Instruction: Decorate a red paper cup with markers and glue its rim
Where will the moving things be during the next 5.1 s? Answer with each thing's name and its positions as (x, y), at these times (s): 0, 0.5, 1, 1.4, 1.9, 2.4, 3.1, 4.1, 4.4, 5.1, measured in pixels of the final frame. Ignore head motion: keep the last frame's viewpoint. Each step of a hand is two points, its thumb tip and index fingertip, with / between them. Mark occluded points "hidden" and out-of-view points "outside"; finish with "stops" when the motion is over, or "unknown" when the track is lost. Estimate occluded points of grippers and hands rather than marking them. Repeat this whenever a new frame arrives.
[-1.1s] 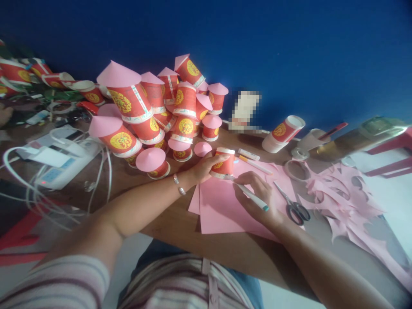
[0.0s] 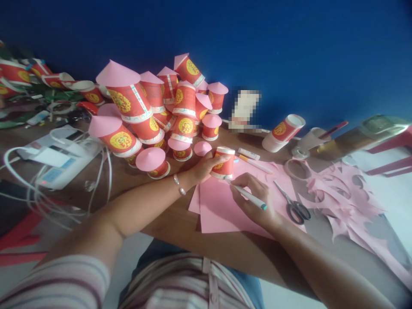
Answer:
right hand: (234, 184)/(234, 188) (235, 187)/(235, 191) (232, 191)/(232, 193) (229, 193)/(228, 194) (236, 184)/(235, 186) (234, 185)/(234, 187) stops

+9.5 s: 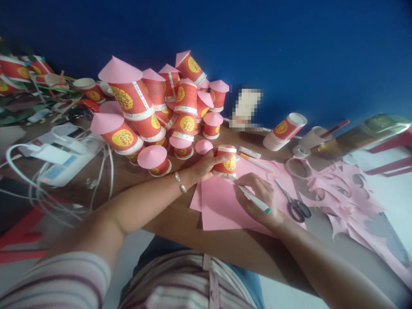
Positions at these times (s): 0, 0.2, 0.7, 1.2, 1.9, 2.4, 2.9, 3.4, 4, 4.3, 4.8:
right hand: (237, 184)/(236, 187) (238, 183)/(236, 187) (239, 184)/(237, 190) (239, 185)/(236, 190) (238, 187)/(235, 192) (237, 186)/(233, 190) (236, 189)/(233, 192) (233, 191)/(229, 194) (238, 184)/(235, 188) stops

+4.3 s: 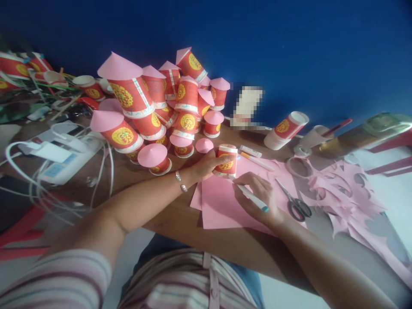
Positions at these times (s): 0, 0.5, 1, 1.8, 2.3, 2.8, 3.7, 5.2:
left hand: (236, 156)/(234, 153) (236, 157)/(235, 154) (236, 156)/(235, 153) (237, 160)/(236, 152) (234, 154)/(237, 145) (238, 156)/(238, 150) stops

